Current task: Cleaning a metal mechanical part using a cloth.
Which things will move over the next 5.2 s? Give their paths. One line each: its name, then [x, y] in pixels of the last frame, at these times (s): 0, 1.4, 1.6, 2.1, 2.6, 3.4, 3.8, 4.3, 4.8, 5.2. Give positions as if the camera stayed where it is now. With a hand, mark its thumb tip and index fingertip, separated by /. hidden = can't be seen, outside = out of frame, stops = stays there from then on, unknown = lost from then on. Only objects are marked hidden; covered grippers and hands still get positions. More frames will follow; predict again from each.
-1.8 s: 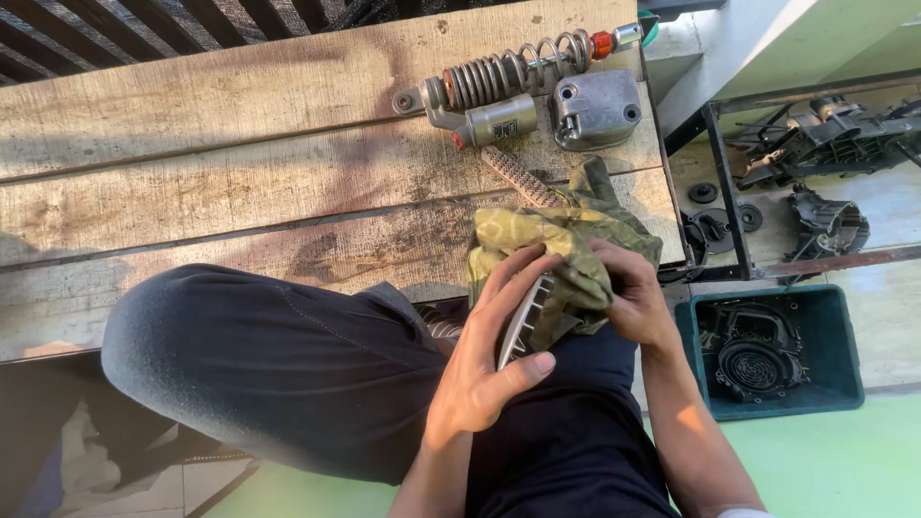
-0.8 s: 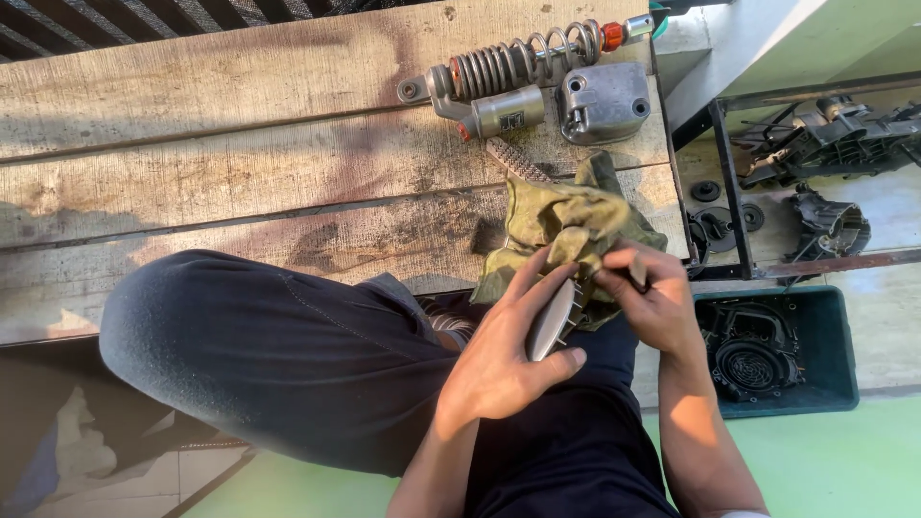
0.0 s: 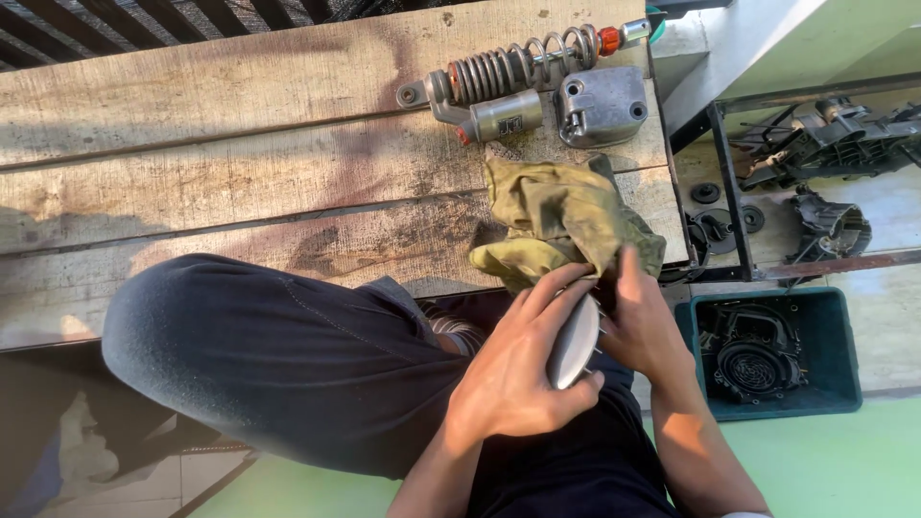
round finned metal pulley: [574, 341] [561, 334] [552, 328] [536, 305] [556, 322] [560, 318] [546, 318] [535, 312] [448, 299] [446, 295]
olive green camouflage cloth: [568, 226] [593, 247] [591, 250] [586, 253] [588, 243] [590, 240] [586, 232] [584, 249] [586, 271] [585, 266]
left hand: [593, 387]/[591, 282] [584, 386]/[581, 277] [582, 379]/[590, 266] [561, 351]/[562, 245] [577, 376]/[591, 264] [576, 371]/[595, 261] [567, 371]/[580, 261] [548, 363]/[576, 257] [378, 319]/[424, 211] [394, 324]/[411, 215]
right hand: [581, 307]/[603, 258] [618, 277]/[589, 239] [600, 286]/[587, 241] [609, 339]/[603, 251] [593, 324]/[583, 251] [579, 327]/[590, 259] [582, 301]/[578, 253] [592, 271]/[588, 243] [583, 313]/[570, 279] [555, 341]/[555, 301]

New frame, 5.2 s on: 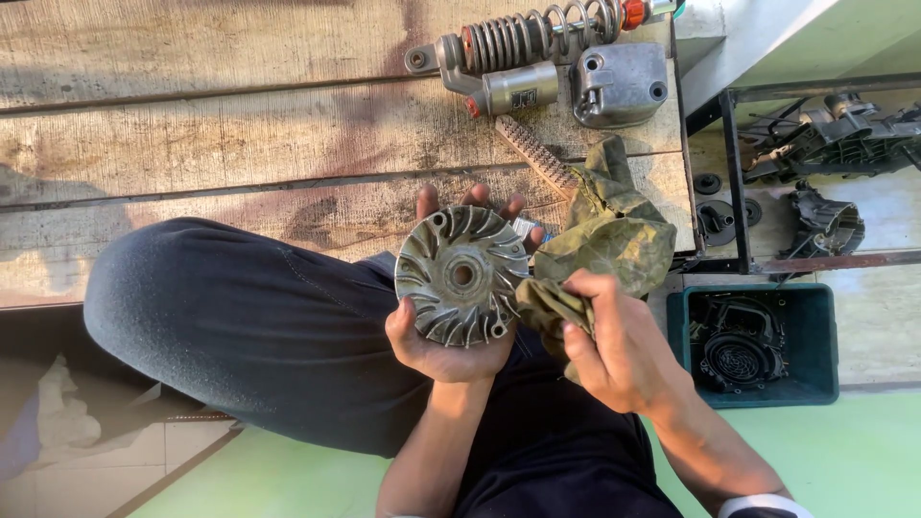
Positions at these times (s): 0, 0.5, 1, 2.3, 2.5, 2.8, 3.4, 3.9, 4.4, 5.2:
round finned metal pulley: [462, 276] [456, 272] [459, 279] [473, 267] [482, 268] [471, 262] [458, 264] [470, 267] [468, 262] [463, 262]
left hand: [407, 305]/[427, 190] [407, 297]/[419, 196] [411, 308]/[428, 205] [423, 294]/[444, 199] [432, 291]/[459, 197] [422, 292]/[444, 195] [403, 289]/[425, 195] [416, 284]/[446, 198] [418, 291]/[443, 192] [416, 291]/[432, 192]
right hand: [568, 328]/[571, 287] [542, 311]/[546, 283] [591, 307]/[551, 280] [589, 326]/[556, 285] [591, 320]/[558, 280] [597, 332]/[562, 287] [593, 336]/[556, 290] [591, 336]/[561, 293] [586, 328]/[553, 285] [591, 327]/[558, 286]

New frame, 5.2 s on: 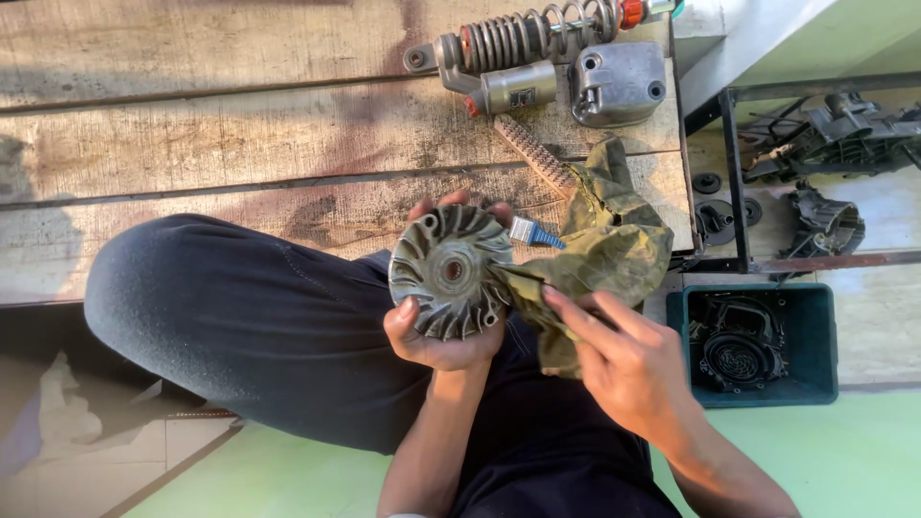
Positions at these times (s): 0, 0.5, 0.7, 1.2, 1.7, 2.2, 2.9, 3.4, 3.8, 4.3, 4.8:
round finned metal pulley: [452, 272] [461, 271] [460, 273] [459, 270] [442, 272] [464, 280] [468, 277] [463, 289] [483, 285] [484, 289] [464, 282]
left hand: [405, 302]/[420, 202] [420, 311]/[433, 203] [420, 315]/[431, 204] [411, 297]/[428, 194] [426, 313]/[448, 209] [434, 324]/[460, 214] [443, 316]/[461, 205] [441, 334]/[456, 217] [449, 331]/[463, 211] [446, 333]/[465, 216] [433, 322]/[449, 211]
right hand: [583, 333]/[549, 292] [576, 310]/[550, 289] [566, 299]/[524, 279] [588, 330]/[574, 306] [614, 310]/[588, 280] [583, 326]/[570, 308] [576, 312]/[557, 306] [626, 304]/[610, 296] [575, 313]/[560, 310] [564, 317]/[546, 311] [592, 323]/[597, 305]

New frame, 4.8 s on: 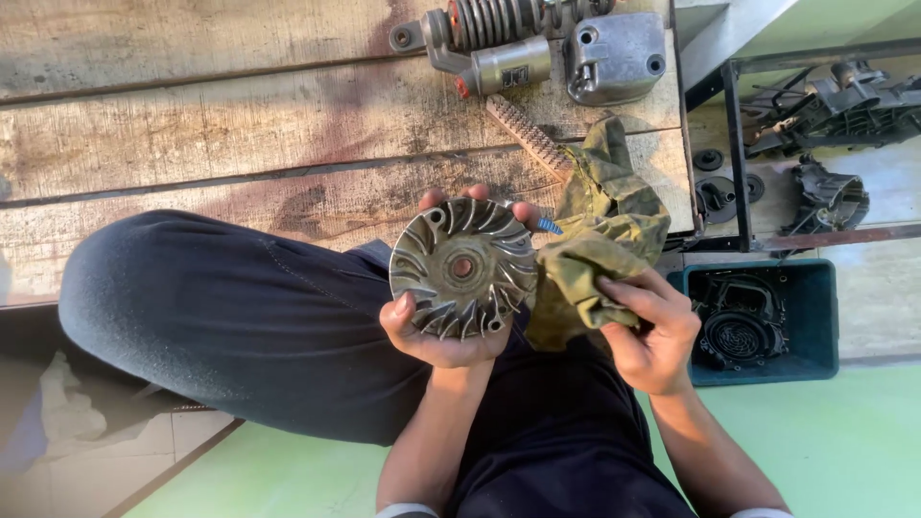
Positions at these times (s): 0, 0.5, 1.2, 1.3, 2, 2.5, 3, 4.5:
round finned metal pulley: [460, 268] [473, 265] [469, 257] [472, 252] [479, 261] [486, 268] stops
olive green camouflage cloth: [602, 245] [601, 237] [599, 239] [601, 238] [601, 263] [611, 286] [603, 267] [601, 266]
left hand: [429, 309]/[445, 195] [434, 306]/[450, 190] [418, 280]/[426, 185] [417, 276]/[422, 185] [437, 281]/[441, 189] [435, 289]/[448, 191] [437, 302]/[443, 202] [444, 298]/[445, 202]
right hand: [592, 309]/[597, 291] [559, 305]/[542, 300] [596, 307]/[574, 287] [593, 300]/[573, 277] [597, 331]/[571, 291] [640, 365]/[629, 319] [626, 348]/[603, 309] [611, 321]/[582, 303]

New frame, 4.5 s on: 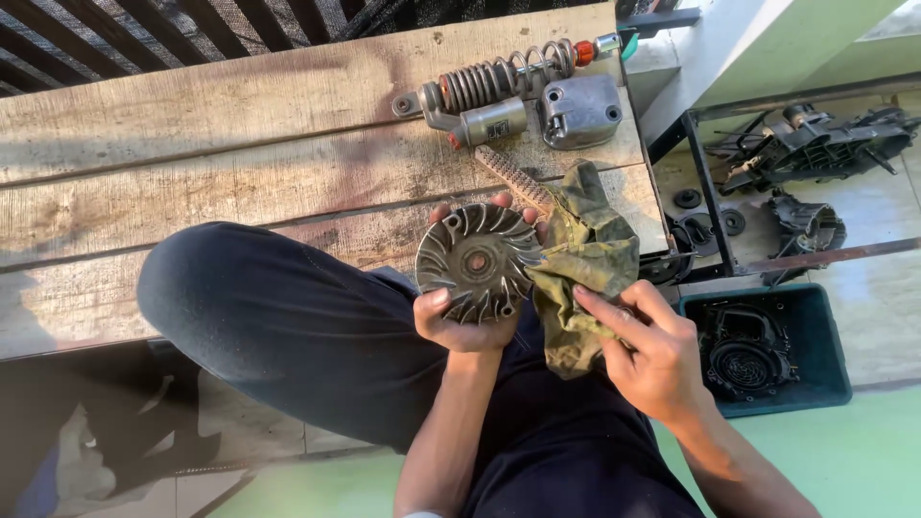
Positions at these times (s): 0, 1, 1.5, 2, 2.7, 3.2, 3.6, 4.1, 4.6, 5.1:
round finned metal pulley: [476, 262] [490, 246] [474, 246] [477, 257] [465, 255] [471, 252] [478, 247] [473, 250] [460, 254] [473, 257]
left hand: [446, 289]/[444, 207] [428, 253]/[452, 192] [406, 253]/[427, 192] [434, 269]/[445, 201] [423, 278]/[436, 204] [428, 275]/[439, 197] [430, 262]/[440, 184] [437, 277]/[443, 197] [443, 284]/[445, 206] [440, 287]/[442, 210]
right hand: [599, 313]/[570, 294] [599, 308]/[569, 279] [605, 310]/[589, 280] [581, 295]/[554, 268] [588, 295]/[571, 278] [598, 298]/[573, 292] [593, 298]/[578, 295] [575, 310]/[562, 291] [581, 310]/[559, 284] [565, 308]/[546, 279]

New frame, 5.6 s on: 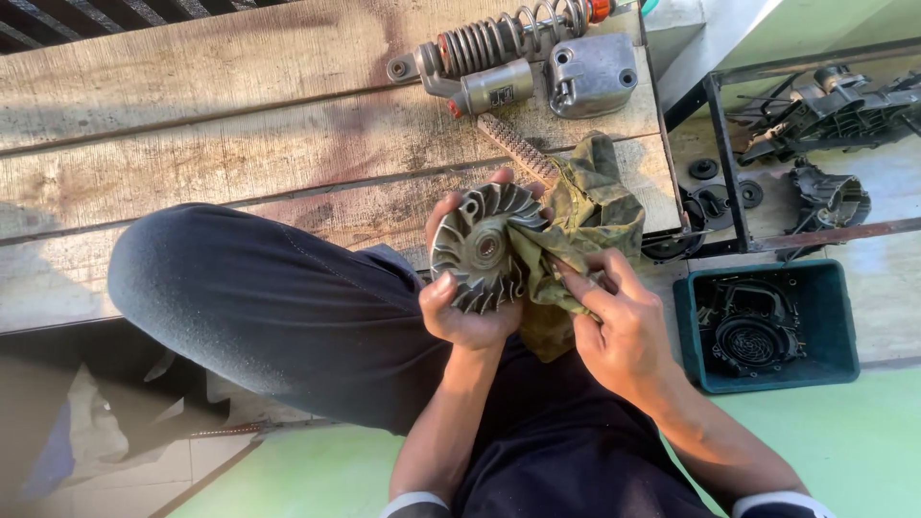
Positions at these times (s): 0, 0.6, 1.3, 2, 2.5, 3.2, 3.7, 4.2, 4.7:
round finned metal pulley: [488, 248] [469, 246] [474, 246] [475, 246] [476, 238] [446, 249] [483, 244] stops
left hand: [432, 282]/[434, 197] [421, 281]/[422, 196] [418, 278]/[416, 194] [425, 274]/[435, 187] [436, 280]/[451, 192] [416, 283]/[424, 193] [433, 264]/[438, 177] stops
right hand: [571, 291]/[544, 266] [566, 290]/[543, 276] [563, 284]/[538, 267] [609, 264]/[591, 247] [631, 281]/[602, 234] [633, 234]/[620, 214] [583, 256]/[558, 247] [579, 248]/[548, 243] [598, 243]/[553, 232]

